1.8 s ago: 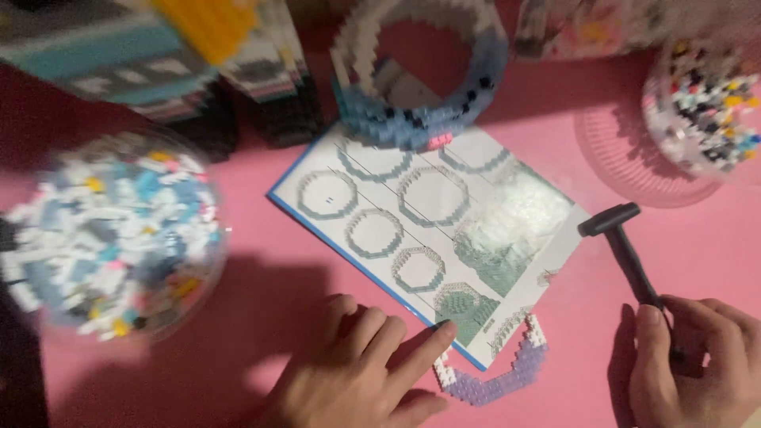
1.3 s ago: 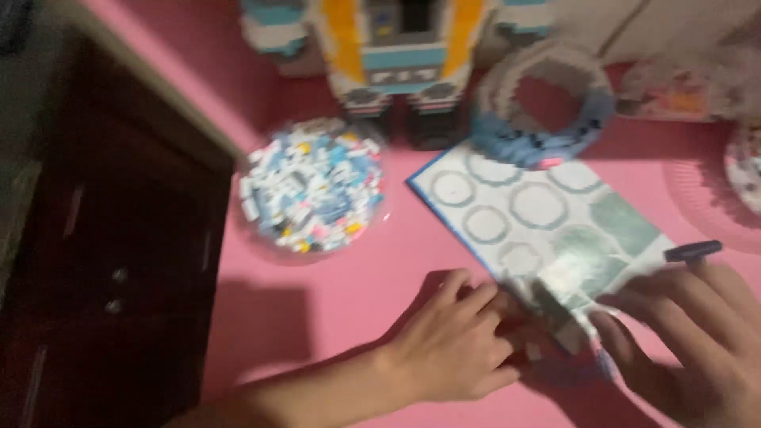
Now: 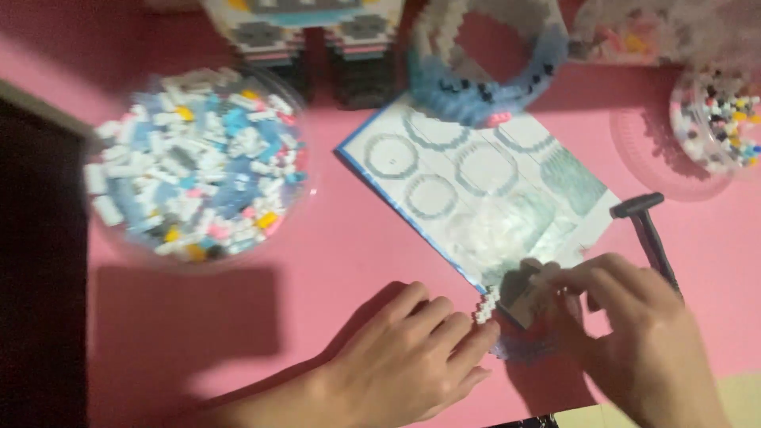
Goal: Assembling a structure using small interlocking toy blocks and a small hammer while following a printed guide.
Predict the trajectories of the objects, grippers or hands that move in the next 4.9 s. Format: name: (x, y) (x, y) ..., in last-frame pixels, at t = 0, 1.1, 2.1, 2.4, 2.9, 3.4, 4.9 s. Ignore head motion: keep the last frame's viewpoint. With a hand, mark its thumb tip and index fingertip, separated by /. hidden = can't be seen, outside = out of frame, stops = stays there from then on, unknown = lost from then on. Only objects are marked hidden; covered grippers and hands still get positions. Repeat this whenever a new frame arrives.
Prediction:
small black hammer: (650, 240) (650, 240) (650, 240) (650, 240) (650, 240) (650, 240) (550, 367)
purple and white curved block assembly: (521, 350) (514, 358) (513, 368) (513, 367) (515, 365) (516, 362) (521, 372)
small white block: (535, 285) (520, 295) (513, 304) (510, 304) (510, 303) (509, 303) hidden
left hand: (493, 362)/(485, 324) (485, 319)/(490, 317) (473, 322)/(494, 321) (480, 318)/(495, 318) (492, 318)/(488, 313) (496, 315)/(486, 309) (464, 326)/(497, 323)
right hand: (561, 294)/(548, 285) (529, 314)/(522, 282) (519, 313)/(512, 284) (516, 314)/(510, 284) (515, 311)/(512, 285) (511, 309)/(511, 286) outside/(579, 400)

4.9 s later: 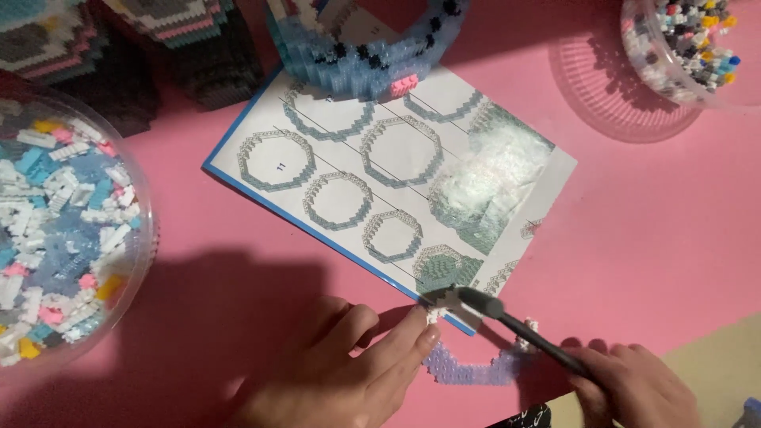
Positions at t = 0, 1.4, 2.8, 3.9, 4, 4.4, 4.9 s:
small black hammer: (526, 334) (643, 198) (608, 181) stops
purple and white curved block assembly: (473, 373) (474, 369) (474, 369) (466, 357) (465, 359) (473, 367) (467, 358)
left hand: (397, 340)/(433, 330) (437, 374)/(445, 305) (436, 340)/(443, 312) unknown
right hand: (588, 384)/(562, 355) (676, 255)/(654, 251) (672, 257)/(664, 271) (434, 374)/(434, 351) (430, 358)/(430, 346) (428, 363)/(508, 361) (438, 348)/(497, 390)

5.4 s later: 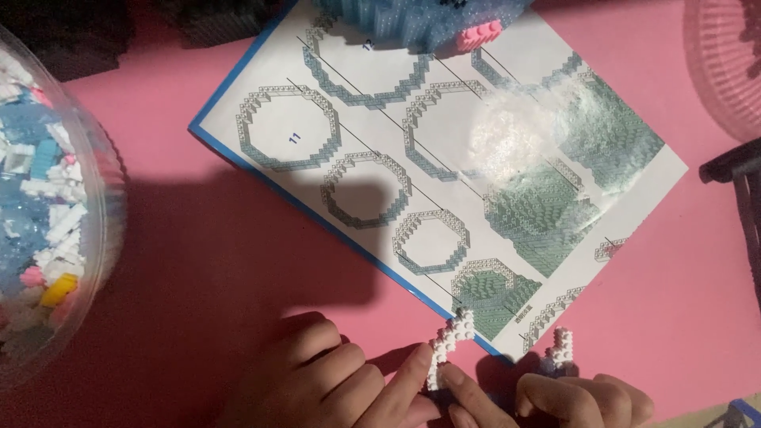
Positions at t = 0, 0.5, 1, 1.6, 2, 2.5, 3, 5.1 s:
purple and white curved block assembly: (502, 402) (501, 403) (499, 399) (495, 394) (493, 390) (494, 390) (491, 392) (524, 410)
left hand: (448, 404)/(430, 337) (443, 398)/(433, 330) (445, 393)/(430, 327) (437, 382)/(436, 314) (432, 386)/(435, 322) (431, 375)/(436, 317) (438, 365)/(443, 304) (435, 403)/(463, 338)
right hand: (454, 358)/(528, 422) (445, 355)/(502, 412) (442, 353)/(495, 403) (443, 345)/(489, 389) (443, 349)/(495, 385) (444, 351)/(496, 383) (442, 348)/(493, 381) (315, 401)/(313, 355)

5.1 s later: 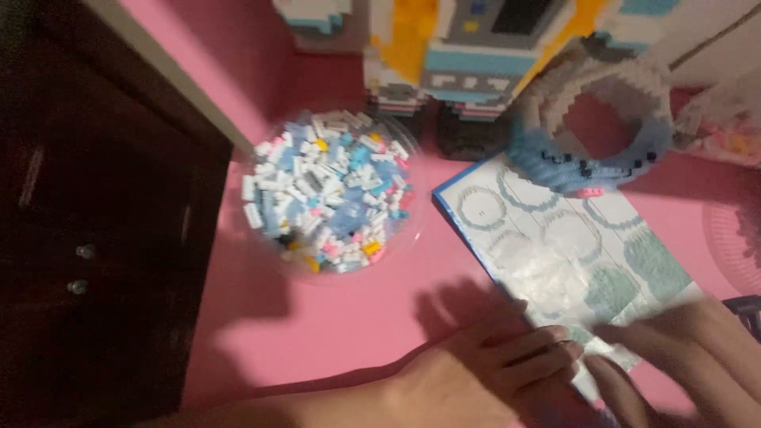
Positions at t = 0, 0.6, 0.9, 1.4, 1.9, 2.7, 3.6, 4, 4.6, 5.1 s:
purple and white curved block assembly: (604, 416) (604, 416) (604, 416) (604, 416) (604, 416) (604, 416) (609, 426) (584, 422) (573, 426) (570, 425)
small white block: hidden hidden hidden hidden (351, 191) (642, 333) (605, 358) (587, 360) (580, 364) (581, 362)
left hand: (543, 407)/(566, 367) (517, 417)/(510, 412) (512, 418)/(527, 407) (513, 417)/(500, 426) (522, 412)/(509, 420) outside outside/(577, 402) (552, 419)/(544, 370) (540, 405)/(538, 367) (539, 404)/(536, 368)
right hand: (543, 327)/(559, 298) (386, 192)/(411, 210) (391, 177)/(403, 207) (368, 195)/(375, 194) (358, 197)/(363, 195) (625, 354)/(635, 335) (599, 385)/(591, 349) (583, 394)/(574, 362) (570, 393)/(573, 365) (574, 386)/(570, 359)

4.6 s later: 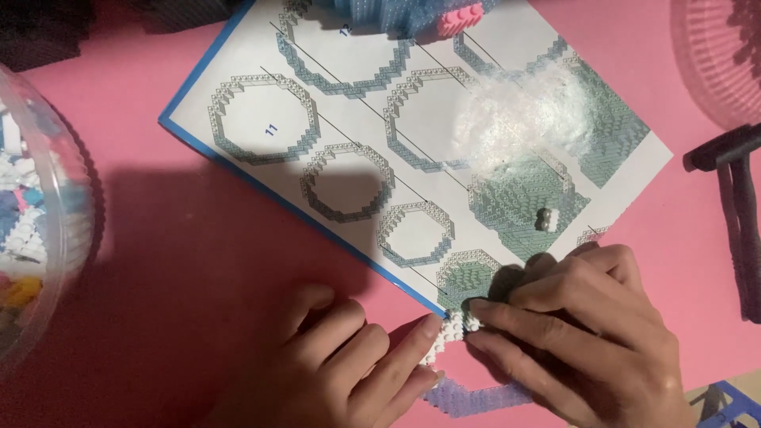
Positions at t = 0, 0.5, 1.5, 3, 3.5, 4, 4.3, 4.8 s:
small black hammer: (742, 216) (742, 216) (742, 216) outside (561, 350) (533, 327) (585, 328) (751, 178)
purple and white curved block assembly: (473, 399) (469, 400) (467, 399) (479, 414) (480, 409) (473, 416) (479, 416) (476, 422)
small white block: (471, 321) (469, 323) (455, 323) (468, 333) (468, 333) (468, 333) (468, 333) hidden
left hand: (440, 362)/(430, 317) (438, 364)/(428, 318) (438, 363)/(426, 318) (434, 364)/(440, 325) (426, 362)/(443, 319) (430, 363)/(446, 319) (439, 364)/(444, 321) (391, 336)/(465, 325)
right hand: (473, 346)/(475, 304) (474, 339)/(469, 300) (465, 331)/(462, 304) outside (598, 397)/(608, 385) (598, 388)/(588, 352) (641, 363)/(660, 381) (686, 238)/(695, 209)

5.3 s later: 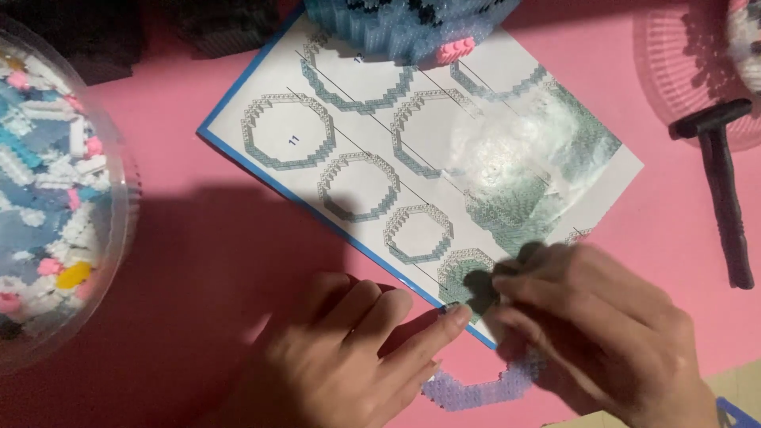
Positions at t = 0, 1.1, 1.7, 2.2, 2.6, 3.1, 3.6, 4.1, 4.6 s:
small black hammer: (725, 190) (725, 190) (725, 190) (725, 190) (725, 190) (725, 190) (725, 190) (730, 229) (561, 354)
purple and white curved block assembly: (473, 395) (464, 385) (461, 384) (462, 383) (460, 381) (460, 383) (465, 389) (473, 400) (471, 407)
small white block: (499, 297) (471, 308) (464, 307) (462, 306) (462, 304) (456, 306) (463, 308) stops
left hand: (415, 333)/(461, 303) (442, 348)/(435, 295) (438, 342)/(431, 294) (440, 340)/(430, 294) (439, 340)/(429, 293) (441, 343)/(429, 292) (434, 342)/(427, 291) (435, 349)/(443, 307) (432, 358)/(441, 309)
right hand: (496, 326)/(499, 294) (479, 330)/(478, 297) (471, 321)/(470, 294) (472, 319)/(472, 295) (469, 320)/(473, 295) (451, 327)/(462, 296) (603, 261)/(611, 233) (735, 286)/(745, 294) (608, 400)/(603, 411)

